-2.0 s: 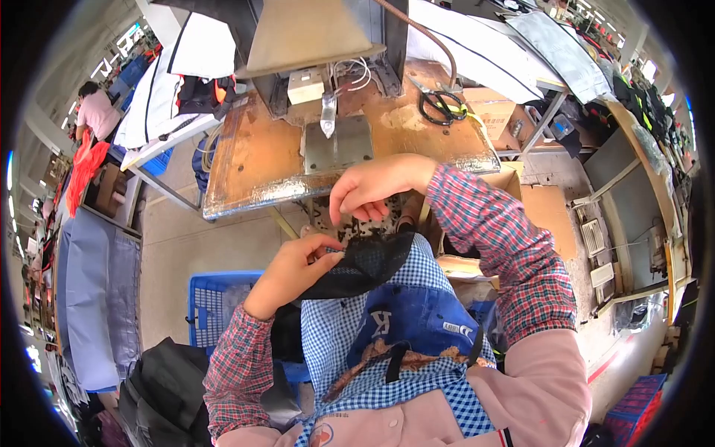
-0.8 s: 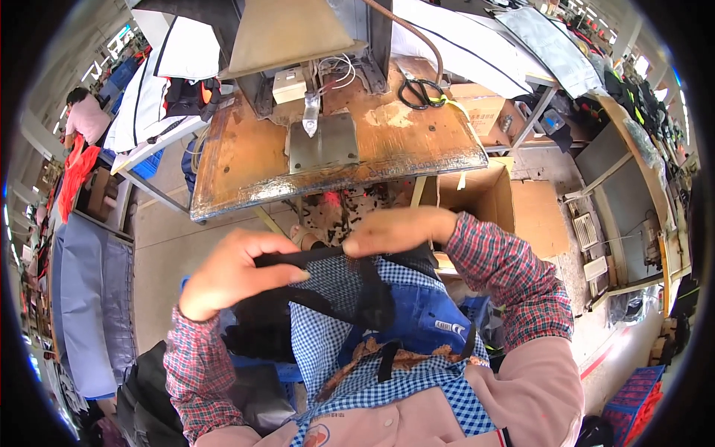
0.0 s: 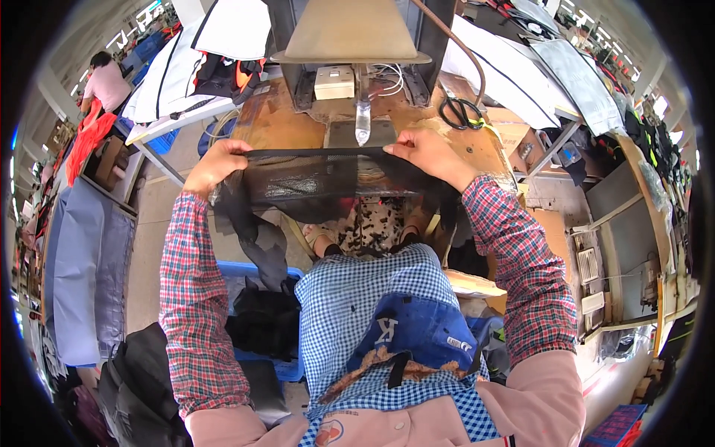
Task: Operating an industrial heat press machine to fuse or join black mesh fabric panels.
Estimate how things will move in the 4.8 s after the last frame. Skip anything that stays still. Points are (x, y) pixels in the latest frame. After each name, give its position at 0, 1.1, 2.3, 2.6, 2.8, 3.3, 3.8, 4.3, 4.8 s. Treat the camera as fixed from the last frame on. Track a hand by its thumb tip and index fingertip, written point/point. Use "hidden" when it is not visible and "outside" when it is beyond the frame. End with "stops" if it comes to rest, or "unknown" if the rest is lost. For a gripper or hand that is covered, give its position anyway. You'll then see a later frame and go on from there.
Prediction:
long black mesh fabric strip: (313, 181) (292, 182) (306, 188) (292, 175) (287, 173) (282, 175) (277, 180) (271, 184) (271, 184)
black mesh panel: hidden hidden (454, 209) (429, 185) (424, 179) (428, 179) (431, 185) stops
left hand: (246, 165)/(253, 159) (243, 172)/(246, 163) (276, 166)/(276, 171) (279, 150)/(279, 148) (279, 146)/(277, 145) (281, 145)/(281, 142) (272, 156)/(277, 148) (269, 156)/(272, 154) (268, 158)/(273, 155)
right hand: (387, 148)/(403, 152) (395, 145)/(407, 146) (423, 174)/(438, 170) (408, 155)/(424, 150) (408, 150)/(426, 148) (412, 148)/(417, 139) (411, 152)/(418, 148) (407, 154)/(413, 150) (406, 155)/(411, 150)

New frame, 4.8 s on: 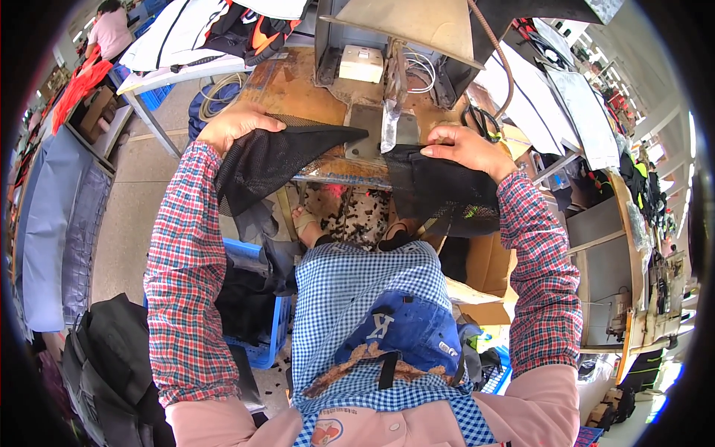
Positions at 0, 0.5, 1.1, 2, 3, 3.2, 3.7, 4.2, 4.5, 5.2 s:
long black mesh fabric strip: (277, 156) (275, 156) (268, 211) (323, 241) (356, 289) (363, 307) (370, 321) (388, 295) (364, 230) (336, 144)
black mesh panel: (441, 188) (440, 189) (481, 195) (450, 167) (521, 224) (506, 244) hidden hidden hidden hidden
left hand: (281, 127)/(284, 125) (281, 127)/(284, 125) (260, 191)/(259, 185) (346, 198)/(345, 187) (385, 250)/(379, 239) (397, 266)/(396, 250) (372, 257)/(365, 250) (371, 298)/(379, 279) (276, 228)/(283, 220) (314, 115)/(313, 104)
right hand: (426, 154)/(431, 150) (429, 154)/(432, 149) (491, 159)/(491, 160) (448, 114)/(451, 121) (521, 170)/(521, 164) (493, 150)/(482, 140) (405, 300)/(396, 288) (428, 323)/(418, 294) (455, 219)/(457, 220) (428, 137)/(445, 142)

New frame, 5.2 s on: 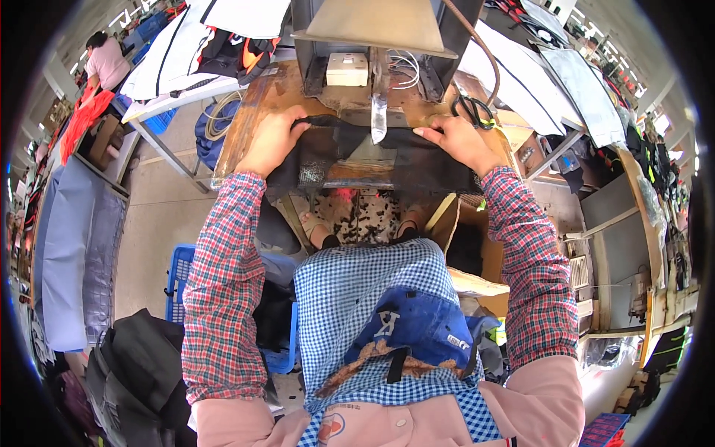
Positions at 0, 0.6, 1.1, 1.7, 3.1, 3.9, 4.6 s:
long black mesh fabric strip: (330, 151) (328, 146) (299, 156) (296, 159) (286, 178) (447, 251) (408, 176)
left hand: (305, 125)/(303, 115) (311, 119)/(310, 110) (288, 133)/(286, 123) (282, 138)/(280, 127) (269, 156)/(266, 148) (431, 220)/(419, 234) (378, 170)/(367, 151)
right hand: (419, 133)/(438, 136) (421, 130)/(440, 132) (425, 140)/(446, 144) (417, 141)/(442, 144) (425, 143)/(436, 146) (462, 223)/(456, 221) (401, 107)/(397, 106)

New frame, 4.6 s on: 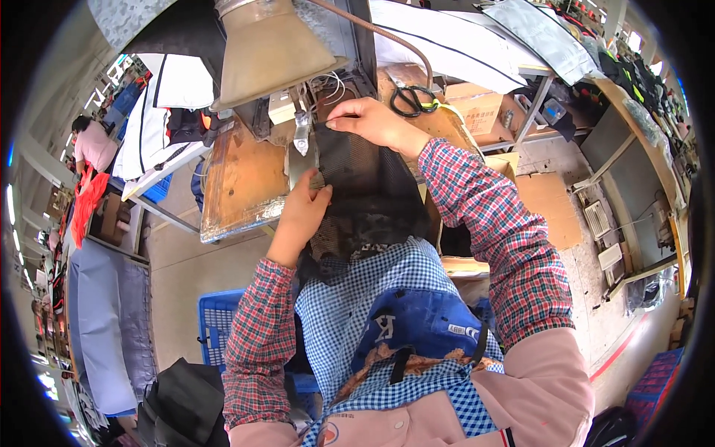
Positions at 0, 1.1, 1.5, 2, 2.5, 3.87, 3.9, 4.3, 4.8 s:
long black mesh fabric strip: (360, 184) (362, 197) (363, 197) (363, 199) (360, 206) (421, 254) (413, 263) (389, 285) (337, 320)
left hand: (329, 188)/(319, 174) (328, 199)/(323, 201) (328, 200)/(324, 201) (329, 200)/(326, 200) (328, 202)/(326, 200) (371, 291)/(361, 278) (380, 294)/(368, 282) (329, 315)/(323, 288) (279, 323)/(273, 288)
right hand: (331, 126)/(329, 124) (321, 135)/(319, 133) (320, 134)/(318, 135) (319, 136)/(316, 136) (317, 143)/(315, 142) (496, 237)/(482, 201) (481, 263)/(463, 212) (493, 278)/(446, 295) (346, 295)/(339, 323)

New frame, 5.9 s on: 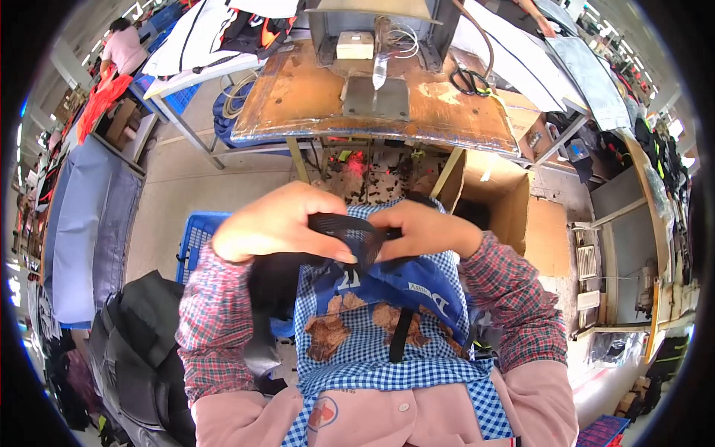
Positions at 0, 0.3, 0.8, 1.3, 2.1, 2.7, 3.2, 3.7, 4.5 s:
long black mesh fabric strip: (349, 237) (325, 181) (341, 128) (340, 122) (346, 124) (380, 208) (439, 247) (408, 232) (342, 132)
left hand: (342, 253)/(332, 237) (276, 167)/(273, 169) (310, 99)/(308, 103) (317, 96)/(312, 97) (311, 98)/(308, 97) (422, 170)/(398, 182) (467, 205)/(465, 200) (370, 230)/(364, 231) (306, 110)/(300, 109)
right hand: (381, 255)/(371, 229) (438, 162)/(433, 150) (425, 112)/(413, 103) (425, 106)/(414, 97) (424, 107)/(412, 98) (448, 194)/(442, 157) (536, 251)/(519, 185) (488, 183)/(487, 181) (414, 108)/(436, 113)

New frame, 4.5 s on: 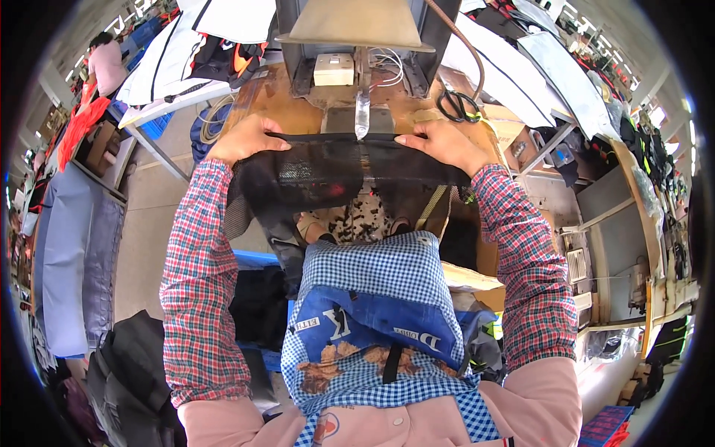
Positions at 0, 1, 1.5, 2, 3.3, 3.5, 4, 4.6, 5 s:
long black mesh fabric strip: (324, 170) (318, 174) (315, 162) (310, 162) (305, 248) (304, 251) (312, 255) (318, 259) (332, 260)
left hand: (284, 147)/(278, 144) (260, 152)/(271, 142) (267, 138)/(278, 128) (267, 141)/(278, 129) (262, 227)/(282, 217) (261, 229)/(281, 219) (269, 229)/(289, 219) (274, 231)/(294, 219) (287, 238)/(303, 227)
right hand: (401, 140)/(424, 143) (407, 149)/(425, 149) (407, 144)/(423, 147) (405, 144)/(420, 146) (392, 149)/(402, 153) (393, 149)/(404, 153) (394, 147)/(407, 153) (392, 148)/(406, 153) (387, 142)/(400, 151)

